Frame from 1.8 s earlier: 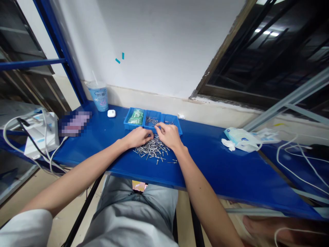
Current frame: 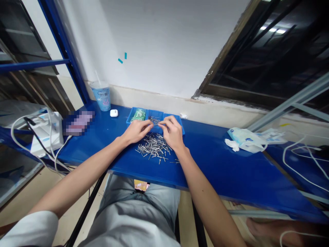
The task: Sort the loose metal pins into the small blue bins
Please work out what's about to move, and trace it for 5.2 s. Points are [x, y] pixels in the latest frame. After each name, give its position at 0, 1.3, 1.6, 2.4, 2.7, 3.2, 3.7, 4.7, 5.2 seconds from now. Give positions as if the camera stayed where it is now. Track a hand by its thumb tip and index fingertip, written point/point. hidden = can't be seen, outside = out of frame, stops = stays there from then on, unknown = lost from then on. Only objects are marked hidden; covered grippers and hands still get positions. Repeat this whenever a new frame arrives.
silver metal pin: [156, 124] [155, 125] [165, 120] hidden hidden hidden hidden hidden hidden
silver metal pin: hidden hidden hidden hidden [153, 134] [154, 131] [152, 130] [155, 127] [156, 125]
left hand: [153, 126]/[152, 129] [153, 126]/[153, 128] [152, 125]/[152, 128] [152, 137]/[150, 137] [150, 135]/[151, 135] [152, 133]/[152, 133] [152, 131]/[152, 130] [154, 128]/[153, 130] [152, 126]/[152, 128]
right hand: [161, 123]/[158, 126] [158, 125]/[155, 127] [170, 120]/[166, 123] [167, 120]/[164, 119] [157, 129]/[155, 130] [155, 131]/[154, 131] [154, 133]/[151, 132] [157, 127]/[155, 130] [161, 124]/[157, 124]

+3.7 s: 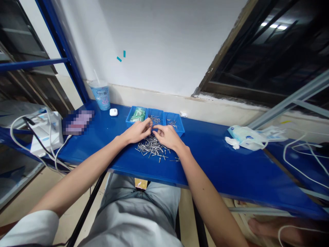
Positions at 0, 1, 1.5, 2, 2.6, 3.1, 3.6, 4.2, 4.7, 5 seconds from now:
silver metal pin: [152, 129] [155, 126] [156, 123] [179, 110] hidden hidden hidden hidden hidden hidden
left hand: [151, 129]/[152, 129] [154, 127]/[153, 128] [152, 124]/[151, 127] [151, 131]/[151, 132] [149, 134]/[149, 135] [148, 136]/[151, 136] [148, 135]/[149, 137] [152, 128]/[152, 128] [152, 126]/[153, 126] [154, 130]/[154, 129]
right hand: [154, 132]/[151, 131] [156, 125]/[155, 129] [161, 122]/[157, 123] [185, 113]/[181, 114] [163, 121]/[161, 125] [160, 123]/[158, 127] [159, 123]/[157, 128] [154, 129]/[153, 129] [156, 127]/[154, 130] [155, 127]/[156, 132]

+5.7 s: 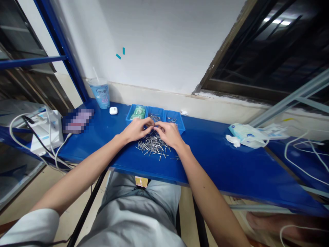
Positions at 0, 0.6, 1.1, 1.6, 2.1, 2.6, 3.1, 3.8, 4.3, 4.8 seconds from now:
silver metal pin: [154, 126] [154, 124] [162, 117] hidden hidden hidden hidden hidden hidden hidden
silver metal pin: hidden hidden hidden hidden [154, 127] [155, 127] [153, 127] [155, 125] [156, 123] [181, 110]
left hand: [153, 127]/[154, 126] [153, 124]/[152, 126] [151, 122]/[151, 125] [149, 134]/[150, 135] [153, 130]/[152, 131] [154, 129]/[156, 128] [153, 128]/[155, 123] [153, 126]/[153, 128] [153, 124]/[152, 127] [148, 132]/[148, 133]
right hand: [154, 127]/[152, 128] [157, 123]/[155, 126] [169, 118]/[166, 121] [182, 112]/[180, 112] [156, 125]/[154, 125] [157, 127]/[153, 129] [153, 128]/[152, 129] [156, 124]/[154, 127] [161, 121]/[158, 123] [184, 112]/[182, 113]

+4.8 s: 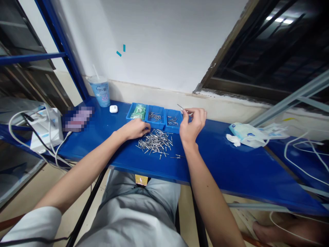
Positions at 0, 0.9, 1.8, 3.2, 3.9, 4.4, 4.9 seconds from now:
left hand: [149, 131]/[149, 132] [152, 127]/[151, 127] [152, 127]/[153, 127] [152, 123]/[151, 126] [155, 127]/[154, 129] [155, 124]/[155, 126] [153, 121]/[153, 125]
right hand: [185, 110]/[182, 112] [157, 123]/[157, 126] [154, 127]/[152, 127] [160, 122]/[157, 125] [157, 124]/[159, 132] [159, 122]/[158, 129] [162, 125]/[160, 127]

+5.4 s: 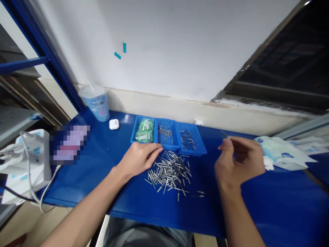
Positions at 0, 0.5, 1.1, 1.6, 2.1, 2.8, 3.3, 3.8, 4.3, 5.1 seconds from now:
left hand: [161, 149]/[163, 150] [158, 156]/[159, 154] [159, 156]/[161, 155] [159, 152]/[157, 151] [164, 152]/[161, 149] [164, 152]/[163, 151] [163, 154]/[161, 155] [163, 155]/[160, 158] [165, 157]/[161, 161] [164, 156]/[162, 157]
right hand: [224, 139]/[224, 138] [215, 134]/[210, 132] [169, 148]/[166, 150] [164, 153]/[162, 154] [168, 151]/[164, 147] [169, 151]/[164, 151] [169, 151]/[165, 151] [169, 151]/[165, 152] [167, 149]/[168, 153] [168, 151]/[166, 153]

